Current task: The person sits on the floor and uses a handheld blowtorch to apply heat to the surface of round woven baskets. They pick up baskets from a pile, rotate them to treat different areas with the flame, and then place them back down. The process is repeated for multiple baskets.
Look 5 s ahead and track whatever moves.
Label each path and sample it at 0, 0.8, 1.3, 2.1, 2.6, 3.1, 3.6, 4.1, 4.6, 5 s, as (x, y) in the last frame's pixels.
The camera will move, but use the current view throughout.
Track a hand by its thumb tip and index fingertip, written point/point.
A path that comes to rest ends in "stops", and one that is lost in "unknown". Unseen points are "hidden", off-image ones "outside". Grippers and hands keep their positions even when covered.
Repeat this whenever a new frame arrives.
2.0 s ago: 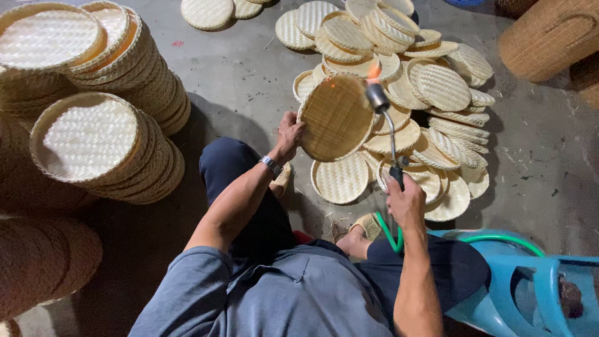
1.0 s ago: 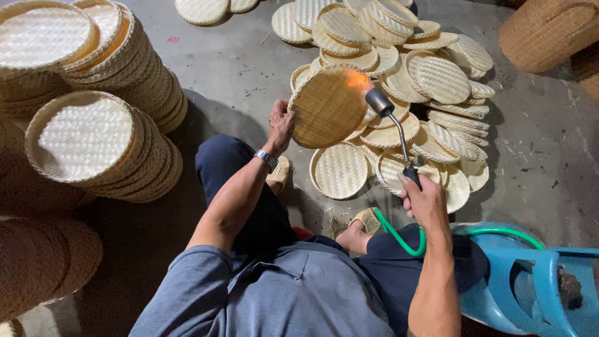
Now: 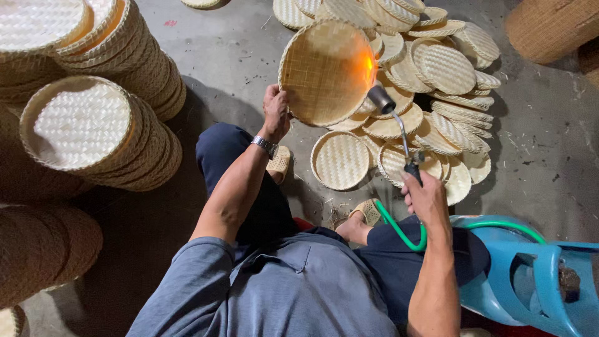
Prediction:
gas blowtorch with green hose: (403, 134) (377, 141) (365, 154) (410, 142) (375, 146) (396, 137) (415, 136) (425, 137) (386, 136) (447, 127)
round woven bamboo tray: (327, 73) (313, 57) (329, 75) (329, 117) (325, 93) (324, 111) (330, 103) (333, 78) (333, 79) (345, 79)
left hand: (285, 92)/(286, 86) (279, 86)/(278, 80) (296, 90)/(294, 79) (312, 133)/(323, 106) (310, 104)/(307, 97) (309, 102)/(306, 97) (298, 88)/(299, 86) (275, 74)/(285, 70) (281, 79)/(290, 72) (290, 86)/(302, 84)
right hand: (404, 174)/(403, 188) (385, 184)/(382, 191) (380, 190)/(382, 199) (408, 180)/(408, 195) (385, 186)/(385, 198) (398, 181)/(397, 190) (423, 185)/(419, 192) (429, 184)/(424, 192) (397, 181)/(396, 192) (407, 169)/(412, 164)

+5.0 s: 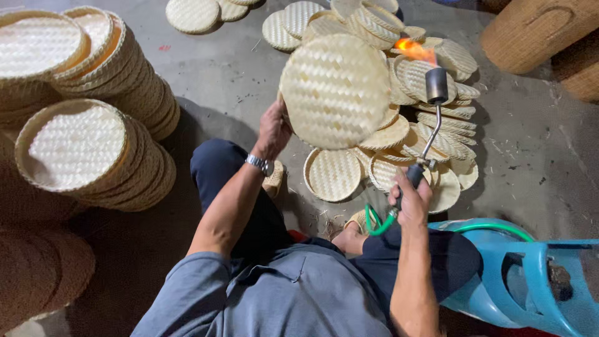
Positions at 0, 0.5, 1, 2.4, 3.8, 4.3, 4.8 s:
gas blowtorch with green hose: (434, 134) (434, 125) (417, 124) (355, 160) (395, 145) (396, 134) (373, 150)
round woven bamboo tray: (335, 92) (363, 124) (352, 152) (293, 66) (306, 81) (307, 97) (307, 86)
left hand: (282, 100)/(294, 98) (304, 125)/(319, 130) (324, 124)/(328, 110) (246, 84)/(252, 90) (258, 66)/(262, 72) (276, 73)/(275, 89) (270, 70)/(276, 79)
right hand: (399, 175)/(403, 171) (399, 166)/(403, 166) (400, 178)/(402, 171) (372, 200)/(376, 214) (404, 184)/(404, 197) (406, 172)/(405, 187) (380, 182)/(380, 193)

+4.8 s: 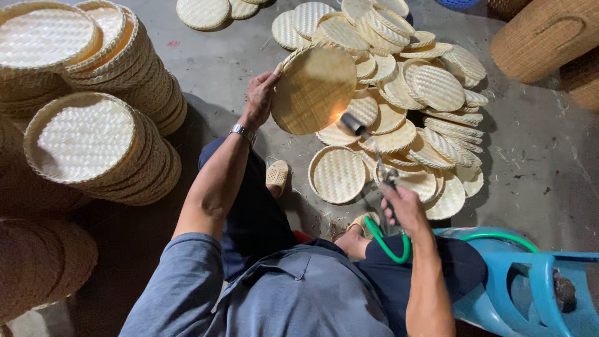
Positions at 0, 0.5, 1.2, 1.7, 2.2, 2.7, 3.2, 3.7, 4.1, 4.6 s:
gas blowtorch with green hose: (377, 155) (378, 147) (391, 148) (395, 148) (438, 123) (445, 135) (413, 119) (408, 117) (410, 123) (359, 150)
round woven bamboo tray: (314, 90) (268, 60) (38, 144) (64, 147) (57, 142) stops
round woven bamboo tray: (338, 174) (338, 174) (338, 174) (338, 174) (338, 174) (338, 174) (333, 183) (334, 190) (332, 158) (311, 71)
left hand: (277, 73)/(283, 82) (256, 79)/(257, 79) (98, 157)/(96, 156) (125, 161)/(115, 158) (270, 112)/(267, 90) (314, 169)/(300, 152) (315, 181)/(307, 171) (315, 187)/(309, 182) (311, 151)/(307, 149) (284, 91)/(279, 89)
right hand: (383, 187)/(383, 198) (388, 190)/(389, 199) (395, 184)/(393, 187) (399, 185)/(399, 189) (423, 167)/(425, 171) (420, 174)/(420, 179) (398, 157)/(396, 161) (391, 155)/(391, 163) (397, 162)/(395, 168) (371, 189)/(368, 193)

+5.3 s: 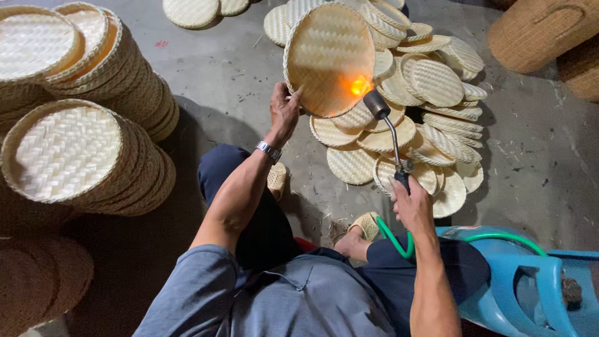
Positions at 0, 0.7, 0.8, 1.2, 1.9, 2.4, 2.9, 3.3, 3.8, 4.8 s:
gas blowtorch with green hose: (394, 139) (417, 131) (416, 128) (390, 128) (419, 135) (396, 151) (443, 133) (445, 135) (426, 142) (380, 152)
round woven bamboo tray: (329, 60) (345, 88) (345, 93) (346, 94) (345, 92) (335, 75) (363, 104) (366, 159) (354, 193) (333, 74)
left hand: (300, 89)/(296, 88) (308, 99)/(302, 97) (309, 100)/(304, 97) (312, 102)/(304, 103) (310, 99)/(302, 101) (305, 96)/(299, 96) (325, 130)/(329, 124) (331, 121)/(320, 106) (331, 149)/(329, 149) (299, 93)/(296, 89)
right hand: (393, 183)/(391, 187) (416, 170)/(412, 179) (415, 166)/(412, 175) (394, 167)/(394, 175) (417, 174)/(412, 181) (399, 192)/(396, 199) (402, 159)/(403, 162) (402, 180)/(410, 181) (409, 186)/(409, 189) (387, 194)/(388, 206)

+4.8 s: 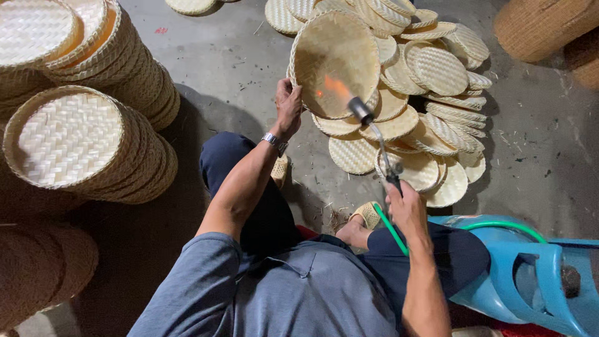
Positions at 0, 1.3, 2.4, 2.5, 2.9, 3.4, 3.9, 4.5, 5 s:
gas blowtorch with green hose: (382, 143) (395, 133) (408, 127) (407, 130) (398, 126) (438, 149) (398, 148) (398, 119) (370, 125)
round woven bamboo tray: (335, 64) (327, 54) (333, 94) (333, 97) (334, 107) (300, 101) (328, 104) (328, 91) (330, 81)
left hand: (300, 84)/(297, 79) (290, 84)/(288, 75) (294, 95)/(294, 86) (295, 96)/(295, 86) (305, 96)/(304, 85) (316, 105)/(323, 97) (312, 94)/(315, 79) (291, 70)/(301, 63) (292, 70)/(300, 61)
right hand: (388, 185)/(389, 197) (399, 172)/(396, 183) (411, 169)/(407, 183) (411, 169)/(408, 185) (409, 169)/(407, 184) (434, 191)/(426, 198) (403, 188)/(399, 198) (403, 171)/(399, 181) (382, 175)/(379, 185)

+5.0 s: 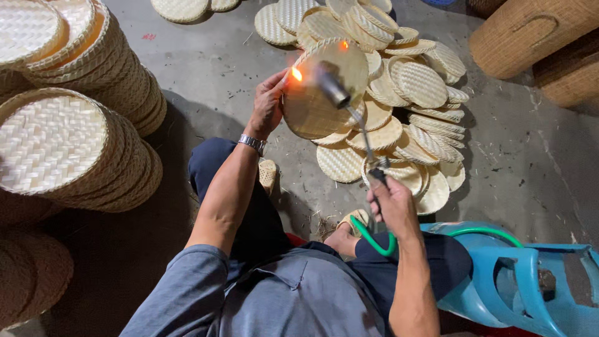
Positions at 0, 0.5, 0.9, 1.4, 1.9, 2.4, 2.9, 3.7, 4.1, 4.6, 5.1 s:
gas blowtorch with green hose: (363, 132) (381, 129) (374, 157) (371, 146) (372, 154) (368, 157) (359, 155) (361, 159) (374, 121) (385, 137) (390, 138)
round woven bamboo tray: (324, 89) (325, 82) (319, 71) (319, 77) (316, 74) (310, 65) (313, 73) (318, 94) (319, 102) (281, 67) (48, 104)
left hand: (287, 77)/(295, 69) (278, 73)/(286, 65) (274, 74)/(281, 67) (283, 76)/(289, 71) (285, 77)/(290, 70) (278, 74)/(282, 67) (289, 80)/(294, 73) (292, 84)/(301, 80) (294, 87)/(302, 83) (255, 63)/(255, 51) (112, 126)/(105, 118)
right hand: (375, 180)/(371, 191) (381, 173)/(379, 186) (380, 193)/(376, 204) (374, 185)/(373, 199) (379, 191)/(378, 203) (379, 197)/(378, 209) (368, 192)/(369, 207) (378, 190)/(377, 202) (388, 165)/(385, 176) (394, 182)/(395, 193) (393, 170)/(391, 177)

